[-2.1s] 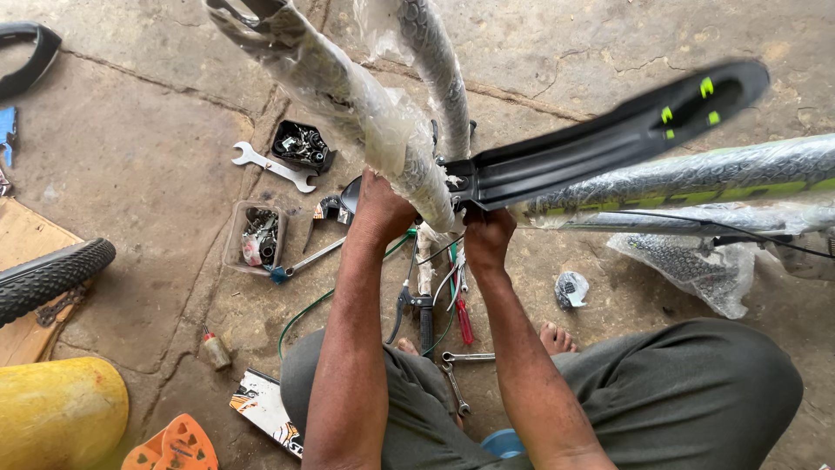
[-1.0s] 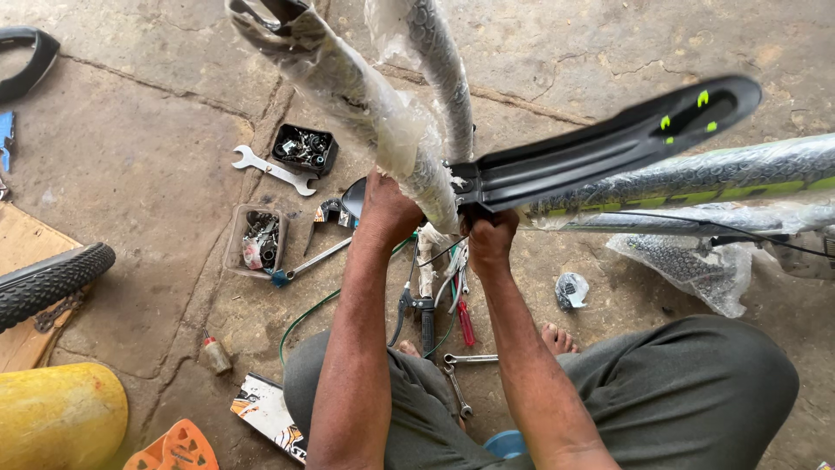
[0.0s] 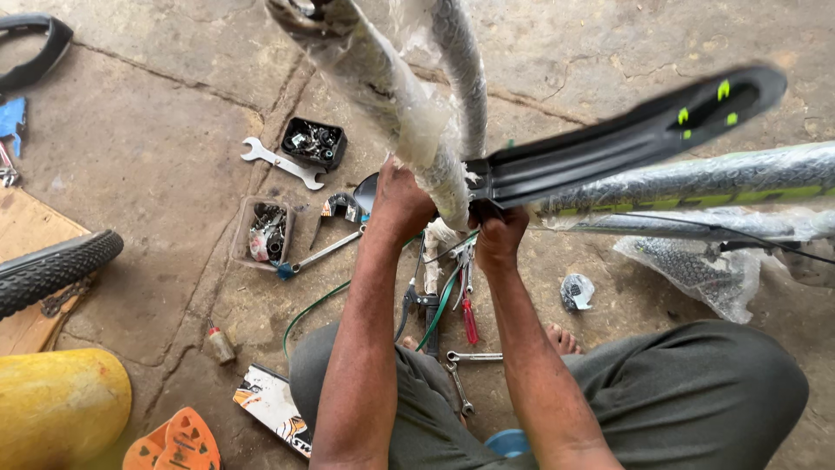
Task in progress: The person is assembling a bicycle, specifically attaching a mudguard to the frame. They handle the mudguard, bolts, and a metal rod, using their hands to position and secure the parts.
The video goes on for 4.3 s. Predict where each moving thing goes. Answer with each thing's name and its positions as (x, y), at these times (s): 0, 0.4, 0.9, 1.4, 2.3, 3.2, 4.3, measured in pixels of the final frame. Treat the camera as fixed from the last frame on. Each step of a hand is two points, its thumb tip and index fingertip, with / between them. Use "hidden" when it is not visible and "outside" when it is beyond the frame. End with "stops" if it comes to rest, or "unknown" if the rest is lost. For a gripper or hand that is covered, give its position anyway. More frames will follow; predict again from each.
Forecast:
black plastic mudguard with neon green marks: (587, 154) (579, 151) (576, 155) (575, 151) (576, 157) (562, 154) (573, 170)
left hand: (447, 182)/(447, 171) (444, 181)/(443, 164) (434, 185)/(440, 175) (439, 181)/(438, 168) (443, 184)/(444, 167) (437, 178)/(439, 171) (426, 164)/(426, 154)
right hand: (489, 206)/(481, 200) (485, 206)/(476, 207) (479, 200)/(469, 211) (473, 199)/(472, 196) (481, 204)/(474, 197) (468, 202)/(466, 199) (525, 283)/(531, 282)

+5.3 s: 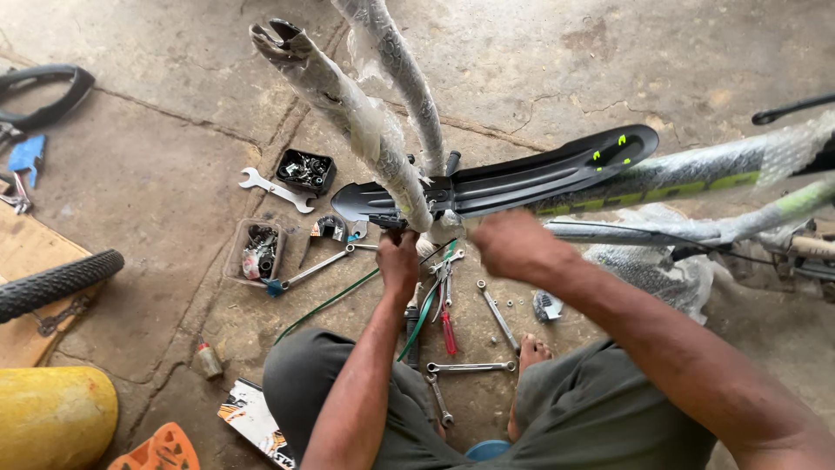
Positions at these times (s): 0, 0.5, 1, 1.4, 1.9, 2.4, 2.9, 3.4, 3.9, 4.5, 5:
black plastic mudguard with neon green marks: (511, 184) (546, 180) (532, 191) (531, 185) (520, 190) (531, 193) (514, 180) (522, 177) (505, 175) (476, 134) (457, 146)
brake caliper with cable: (389, 225) (382, 231) (373, 220) (378, 215) (375, 216) (364, 197) hidden hidden hidden hidden hidden
bubble-wrapped bicycle fork: (369, 136) (364, 144) (360, 136) (370, 134) (370, 128) (351, 125) (349, 132) (362, 137) (350, 148) (342, 125) (330, 114)
left hand: (412, 232)/(409, 238) (416, 234)/(417, 244) (413, 220)/(410, 211) (412, 223)/(417, 221) (410, 205)/(414, 194) (402, 191)/(392, 189) (409, 188)/(396, 185) (399, 174)/(388, 176) (343, 153)/(331, 156) (337, 152)/(342, 156) (342, 153)/(351, 153)
right hand: (492, 250)/(490, 246) (499, 210)/(452, 172) (471, 214)/(438, 167) (475, 208)/(459, 194) (470, 213)/(454, 201) (469, 225)/(437, 201) (457, 204)/(438, 195) (467, 207)/(453, 198) (443, 195)/(429, 174) (449, 176)/(454, 173) (464, 164)/(466, 175)

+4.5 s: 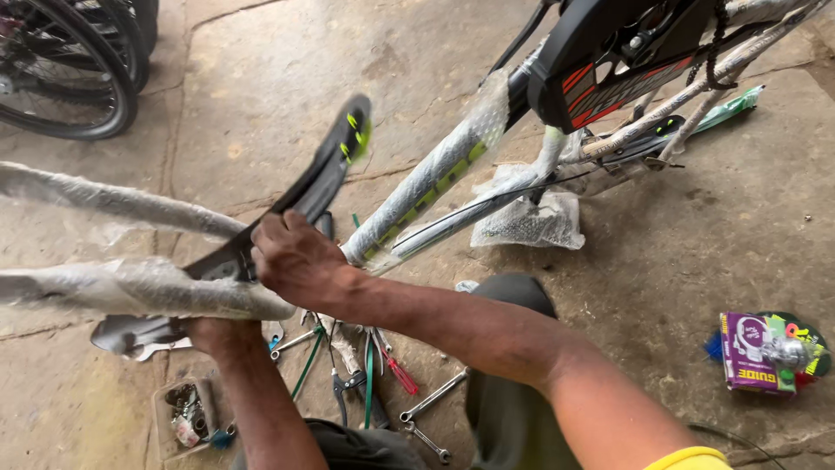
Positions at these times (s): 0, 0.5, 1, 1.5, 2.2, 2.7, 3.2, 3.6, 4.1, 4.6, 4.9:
black plastic mudguard with neon green marks: (280, 215) (278, 230) (328, 204) (352, 219) (370, 245) (413, 234) (377, 235) (377, 239) (398, 248) (364, 140) (464, 142)
brake caliper with cable: hidden hidden hidden hidden hidden (148, 331) (245, 350) (250, 418) (259, 436) hidden hidden
bubble-wrapped bicycle fork: (130, 285) (127, 275) (141, 272) (147, 260) (150, 268) (147, 297) stops
left hand: (182, 288)/(190, 288) (194, 283)/(205, 278) (232, 275)/(214, 280) (222, 263)/(226, 261) (225, 264)/(229, 260) (183, 300)/(187, 291) (254, 317)/(255, 308) (228, 403)/(234, 400) (248, 432)/(269, 414) (255, 281)/(255, 281) (444, 234)/(413, 181)
right hand: (277, 262)/(282, 256) (293, 241)/(303, 248) (275, 239)/(257, 216) (303, 252)/(281, 233) (294, 269)/(312, 263) (350, 266)/(354, 259) (372, 250)/(373, 247) (376, 266)/(379, 250) (395, 271)/(384, 243) (372, 165)/(387, 112) (499, 191)/(493, 157)

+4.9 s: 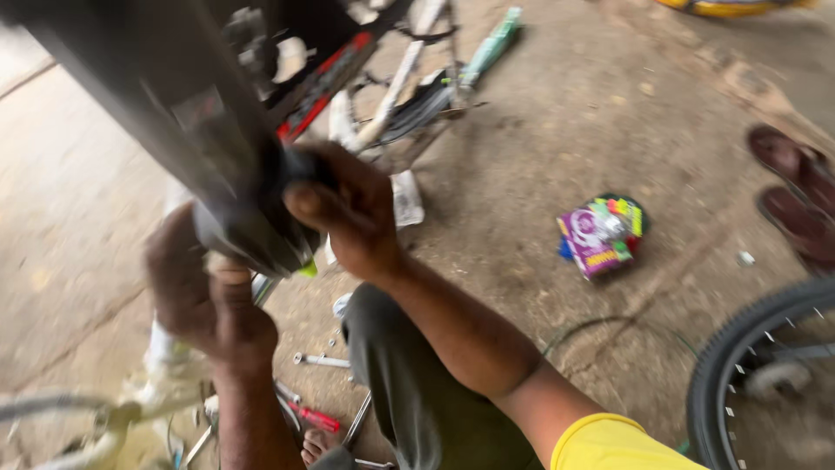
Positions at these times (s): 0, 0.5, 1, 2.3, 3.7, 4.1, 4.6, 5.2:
black plastic mudguard with neon green marks: (222, 157) (466, 80) (586, 70) (651, 301) (643, 295) stops
glossy black curved mudguard: hidden hidden hidden hidden (573, 147) (603, 149) (580, 155) (568, 178)
clear and yellow plastic sleeve: hidden hidden hidden hidden (582, 144) (609, 146) (588, 152) (574, 176)
left hand: (235, 270)/(200, 219) (485, 180)/(469, 156) (570, 165)/(558, 151) (504, 164)/(510, 188) (513, 193)/(502, 195) (513, 195)/(501, 198) (550, 202)/(524, 212) (573, 229)/(574, 219)
right hand: (293, 192)/(282, 154) (518, 164)/(500, 130) outside (629, 276)/(631, 275) (545, 219)/(552, 219) (524, 255)/(548, 236) (526, 298)/(524, 280) (481, 317)/(482, 300)

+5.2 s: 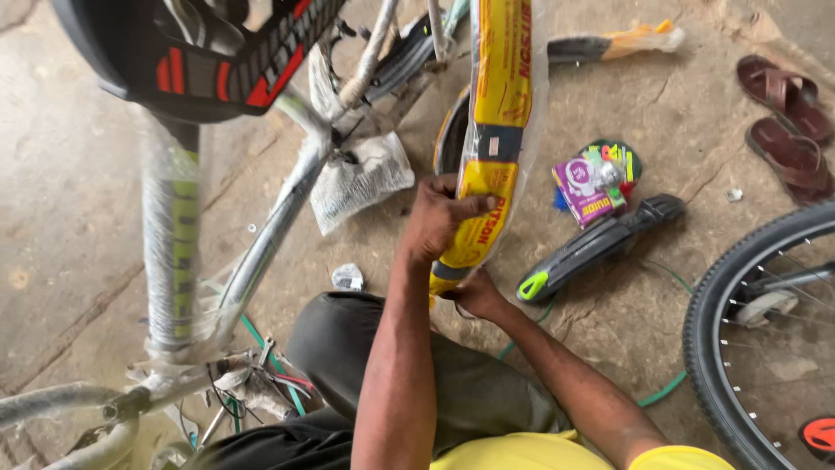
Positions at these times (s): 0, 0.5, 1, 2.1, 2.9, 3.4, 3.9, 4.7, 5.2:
glossy black curved mudguard: (496, 144) (463, 171) (455, 172) (463, 249) (427, 259) (361, 270) (354, 204) outside outside
clear and yellow plastic sleeve: (496, 144) (466, 169) (458, 163) (339, 368) outside outside stops
left hand: (493, 203)/(495, 191) (481, 194)/(481, 180) (462, 195)/(468, 180) (233, 331)/(245, 320) (145, 464)/(155, 434) outside (252, 467)/(214, 444) outside (204, 466)/(233, 415)
right hand: (442, 294)/(442, 278) (525, 200)/(495, 192) (473, 282)/(465, 254) (437, 359)/(415, 320) (466, 311)/(481, 288) (477, 293)/(477, 286) (416, 202)/(411, 197) outside/(206, 469) outside

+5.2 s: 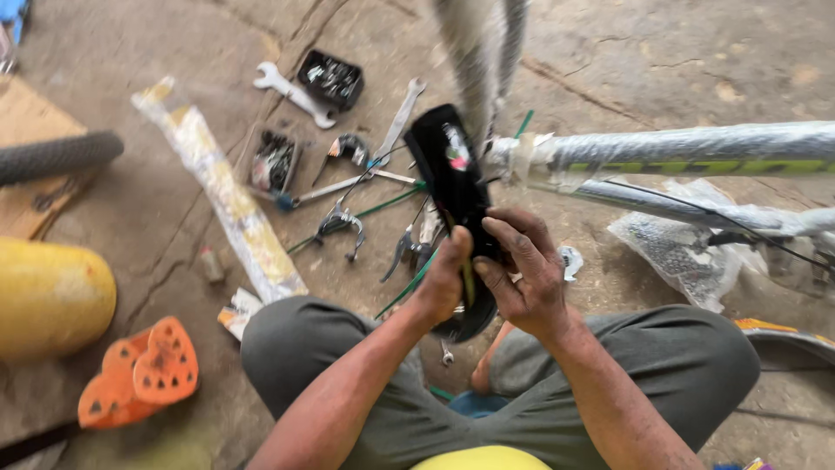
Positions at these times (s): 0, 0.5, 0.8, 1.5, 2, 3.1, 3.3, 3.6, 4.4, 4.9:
glossy black curved mudguard: (459, 202) (455, 210) (461, 214) (466, 212) (481, 219) (495, 219) (495, 214) (496, 209) (440, 218) (395, 222)
left hand: (455, 231)/(495, 237) (458, 237)/(485, 247) (464, 243)/(493, 243) (458, 244)/(496, 252) (471, 243)/(474, 267) (501, 256)/(481, 259) (500, 251)/(482, 262) (498, 249)/(480, 268) (396, 232)/(471, 208) (209, 189)/(279, 143)
right hand: (482, 256)/(490, 224) (474, 244)/(484, 230) (483, 228)/(490, 238) (490, 269)/(486, 250) (504, 273)/(495, 265) (503, 271)/(509, 256) (499, 273)/(509, 264) (495, 275)/(507, 269) (488, 303)/(483, 266) (518, 279)/(500, 247)

